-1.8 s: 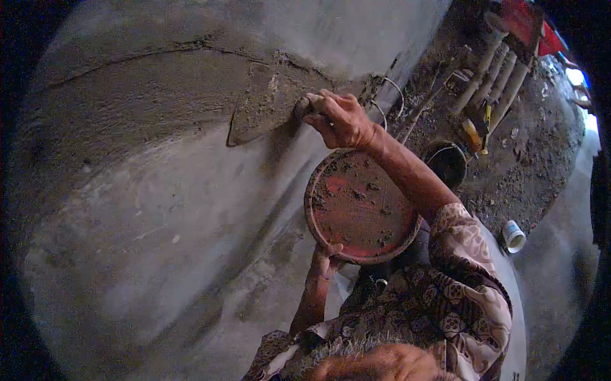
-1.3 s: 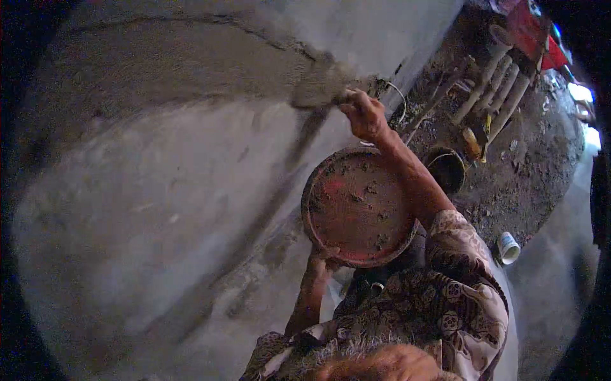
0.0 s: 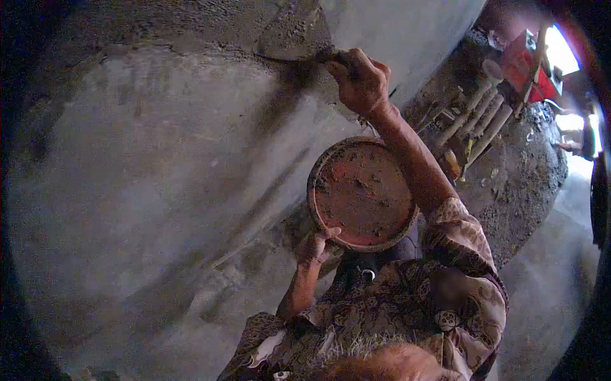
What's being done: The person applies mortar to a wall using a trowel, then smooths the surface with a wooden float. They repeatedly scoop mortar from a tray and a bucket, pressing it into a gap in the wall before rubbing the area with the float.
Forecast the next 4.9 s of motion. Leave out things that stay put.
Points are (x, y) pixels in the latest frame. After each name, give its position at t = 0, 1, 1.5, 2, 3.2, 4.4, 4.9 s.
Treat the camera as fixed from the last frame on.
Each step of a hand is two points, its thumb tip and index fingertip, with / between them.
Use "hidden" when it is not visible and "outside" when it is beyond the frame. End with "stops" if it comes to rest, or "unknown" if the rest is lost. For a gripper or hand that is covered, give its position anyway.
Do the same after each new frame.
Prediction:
metal trowel: (299, 38) (386, 123) (433, 232) (446, 176) (446, 176) hidden hidden
round red mortar tray: (362, 194) (360, 196) (356, 201) (385, 170) (533, 143) (526, 146) (526, 146)
left hand: (334, 228)/(332, 218) (333, 226)/(332, 215) (326, 222)/(324, 209) (341, 189)/(339, 175) (149, 232)/(112, 250) (195, 165)/(175, 166) (221, 172)/(206, 164)
right hand: (331, 64)/(336, 61) (399, 146)/(405, 144) (438, 230)/(443, 230) (428, 191)/(425, 191) (529, 157)/(536, 160) (462, 204)/(470, 200) (463, 196)/(466, 188)

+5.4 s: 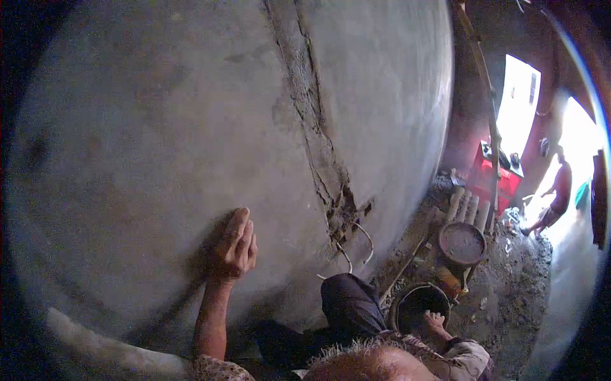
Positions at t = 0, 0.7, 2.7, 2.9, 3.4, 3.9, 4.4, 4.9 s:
wooden float: hidden (457, 270) (295, 19) (299, 99) (277, 1) (280, 26) (294, 80) (284, 43)
left hand: (248, 232)/(248, 218) (282, 238)/(276, 213) (126, 127)/(103, 98) (128, 127)/(105, 97) (125, 130)/(100, 101) stops
right hand: (425, 312)/(427, 305) (447, 265)/(461, 245) (279, 13)/outside (321, 103)/(315, 84) outside (276, 6)/outside (301, 77)/(303, 54) outside

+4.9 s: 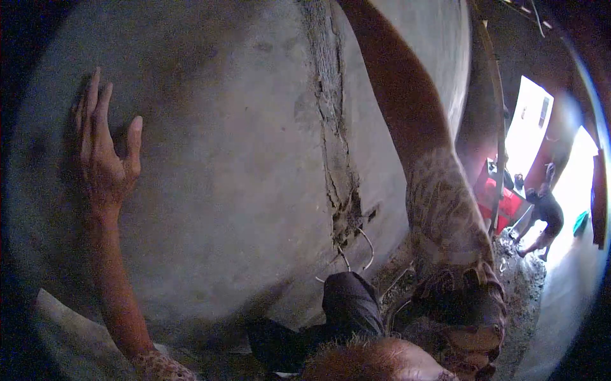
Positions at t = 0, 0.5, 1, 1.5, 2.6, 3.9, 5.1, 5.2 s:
wooden float: (317, 33) (310, 1) (320, 34) outside hidden hidden outside (310, 63)
right hand: outside outside (328, 18)/(327, 2) outside outside outside outside (338, 68)/(328, 56)

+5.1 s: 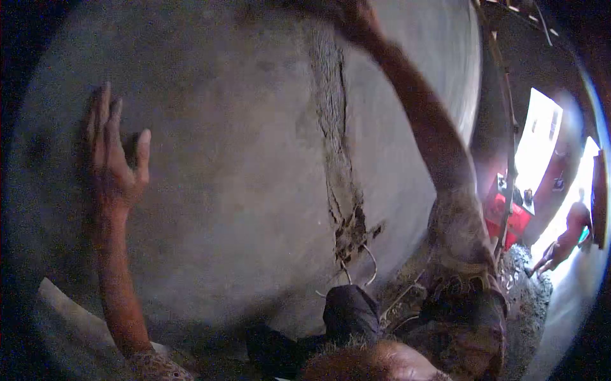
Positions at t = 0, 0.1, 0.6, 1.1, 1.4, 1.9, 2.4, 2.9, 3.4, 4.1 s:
wooden float: (320, 9) (315, 77) outside (323, 55) (326, 108) (335, 149) (335, 128) (346, 143) (322, 67) (309, 2)
right hand: (324, 3)/outside (344, 82)/(333, 70) outside (319, 26)/(314, 6) (333, 95)/(333, 75) (339, 153)/(341, 134) (344, 126)/(348, 109) (349, 147)/(355, 129) (332, 50)/(341, 44) outside

